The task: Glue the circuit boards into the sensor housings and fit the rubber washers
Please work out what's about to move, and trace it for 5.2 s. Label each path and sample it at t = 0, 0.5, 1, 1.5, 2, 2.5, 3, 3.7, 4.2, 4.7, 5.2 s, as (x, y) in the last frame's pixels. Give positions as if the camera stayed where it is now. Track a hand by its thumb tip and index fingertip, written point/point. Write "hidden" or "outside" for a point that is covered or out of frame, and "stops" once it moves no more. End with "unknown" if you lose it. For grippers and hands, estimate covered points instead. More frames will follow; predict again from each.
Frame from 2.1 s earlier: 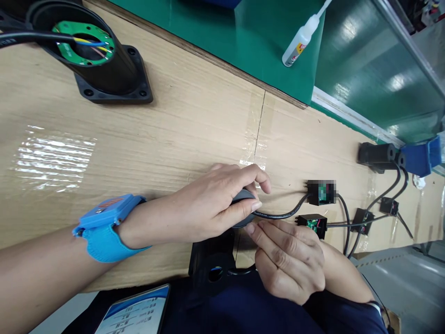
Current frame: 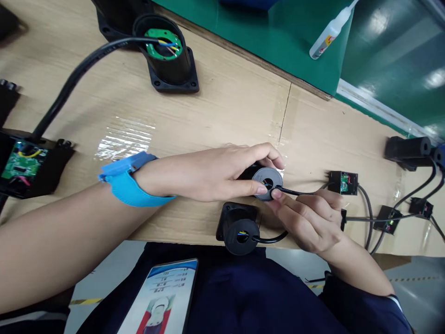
black sensor housing with washer and cable: (263, 182) (262, 182) (265, 176) (275, 202) (285, 212) (307, 234) (301, 226) (298, 231) (294, 229) (308, 224) (300, 220)
left hand: (266, 190)/(284, 173) (264, 181)/(282, 180) (262, 199)/(284, 169) (284, 204)/(283, 190) (296, 233)/(295, 194) (289, 224)/(308, 212) (275, 210)/(309, 208) (270, 213)/(307, 211) (273, 217)/(305, 210) (273, 213)/(303, 212) (271, 210)/(299, 203)
right hand: (274, 205)/(273, 210) (271, 200)/(265, 200) (277, 190)/(284, 185) (271, 221)/(290, 186) (279, 244)/(295, 200) (301, 266)/(318, 218) (294, 249)/(312, 205) (287, 262)/(308, 212) (288, 251)/(301, 216) (323, 241)/(342, 207) (318, 250)/(324, 208)

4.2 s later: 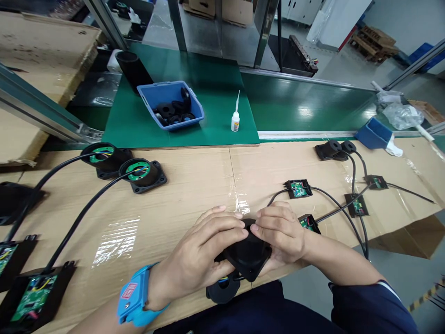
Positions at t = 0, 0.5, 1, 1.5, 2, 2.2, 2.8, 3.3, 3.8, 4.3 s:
black sensor housing with washer and cable: (248, 250) (247, 243) (244, 242) (241, 245) (240, 236) (240, 229) (225, 216) (223, 219) stops
left hand: (237, 249)/(244, 234) (232, 245)/(236, 236) (234, 243)/(237, 230) (237, 250)/(236, 230) (234, 243)/(232, 230) (231, 239)/(234, 221) (228, 228)/(225, 222) (229, 227)/(224, 221) (229, 227)/(225, 222) (226, 228)/(229, 209)
right hand: (249, 271)/(250, 238) (259, 251)/(264, 220) (258, 259)/(258, 225) (249, 262)/(253, 222) (242, 251)/(252, 217) (253, 234)/(254, 224) (248, 215)/(247, 204) (255, 208)/(244, 206) (257, 207)/(246, 204) (262, 210)/(247, 206)

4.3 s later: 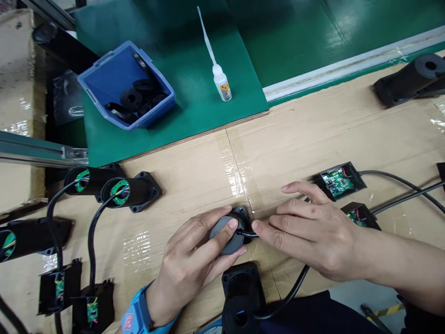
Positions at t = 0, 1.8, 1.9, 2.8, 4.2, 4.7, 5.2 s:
left hand: (238, 245)/(235, 225) (241, 308)/(244, 313) (243, 311)/(242, 313) (243, 311)/(236, 316) (245, 306)/(234, 312) (245, 305)/(235, 311) (213, 299)/(193, 253)
right hand: (283, 234)/(257, 225) outside/(290, 331) outside (274, 327)/outside outside unknown

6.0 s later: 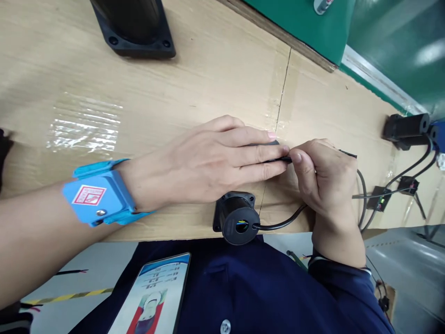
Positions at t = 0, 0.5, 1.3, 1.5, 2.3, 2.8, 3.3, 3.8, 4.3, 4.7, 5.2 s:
black sensor housing with washer and cable: (273, 153) (259, 163) (256, 162) (255, 165) (256, 161) (257, 158) (255, 161) (256, 160) (258, 169) (265, 182) (255, 181)
left hand: (254, 170)/(284, 173) (255, 174)/(293, 150) (249, 165)/(261, 168) (247, 169)/(258, 171) (252, 167)/(260, 168) (257, 156)/(262, 158) (251, 167)/(257, 168) (252, 165)/(255, 166) (255, 203)/(257, 179) (252, 205)/(256, 184) (252, 201)/(245, 187)
right hand: (292, 152)/(286, 164) (296, 159)/(290, 166) (283, 200)/(283, 214) (279, 201)/(277, 211) (274, 197)/(271, 207) (274, 195)/(275, 203) (274, 198)/(272, 202) (280, 196)/(271, 200) (335, 137)/(341, 141) (313, 189)/(307, 179) (283, 192)/(275, 190)

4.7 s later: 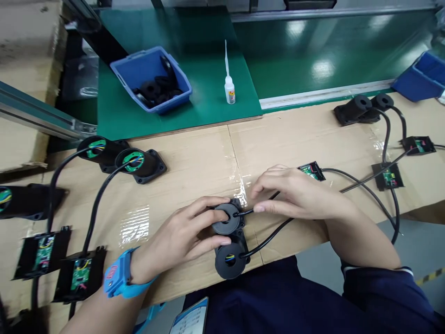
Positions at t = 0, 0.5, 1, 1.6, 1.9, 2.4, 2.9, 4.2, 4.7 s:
black sensor housing with washer and cable: (227, 218) (226, 219) (227, 217) (226, 218) (229, 213) (278, 134) (291, 111) stops
black sensor housing with washer and cable: (231, 256) (231, 256) (231, 256) (231, 256) (232, 249) (266, 152) (277, 129) stops
black sensor housing with exposed green board: (141, 164) (141, 164) (141, 164) (141, 164) (141, 164) (141, 164) (141, 164) (138, 165) (147, 154)
left hand: (228, 238)/(227, 221) (231, 234)/(225, 225) (231, 236)/(233, 213) (215, 284)/(207, 190) (243, 262)/(219, 214) (268, 169)/(273, 135) (240, 223)/(237, 181) (23, 301)/(60, 288) (109, 163)/(109, 148)
right hand: (253, 210)/(254, 203) (249, 218)/(244, 219) (248, 221)/(243, 217) (257, 250)/(250, 212) (274, 243)/(267, 232) (300, 159)/(301, 159) (292, 172)/(295, 158) outside (201, 318)/(212, 298)

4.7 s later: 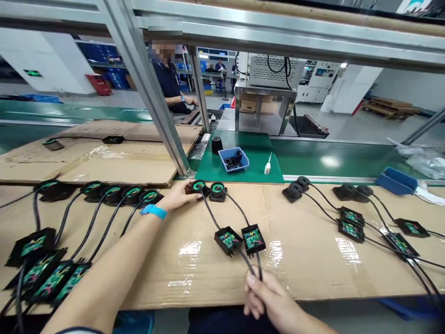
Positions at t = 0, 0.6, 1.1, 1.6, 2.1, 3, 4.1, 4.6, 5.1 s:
black sensor housing with exposed green board: (218, 191) (235, 194) (252, 205) (255, 208) stops
black sensor housing with exposed green board: (199, 189) (219, 208) (239, 220) (246, 234) (246, 234) (246, 234) (248, 246) stops
white glue bottle with long nozzle: (268, 168) (268, 168) (268, 168) (268, 168) (267, 168) (286, 192) (288, 212) (284, 218) (282, 219)
left hand: (204, 191)/(203, 184) (227, 220)/(225, 193) (253, 223)/(252, 192) (237, 171)/(235, 168) (235, 162)/(233, 157) (233, 202)/(235, 201) (249, 246)/(253, 222) (250, 248)/(256, 223) (251, 248)/(256, 222)
right hand: (250, 275)/(246, 291) (327, 249)/(317, 238) (344, 234)/(339, 230) (306, 191)/(304, 190) (264, 168)/(265, 166) (286, 190)/(281, 189) (287, 204)/(285, 213) (272, 219)/(277, 222) (269, 219)/(274, 222)

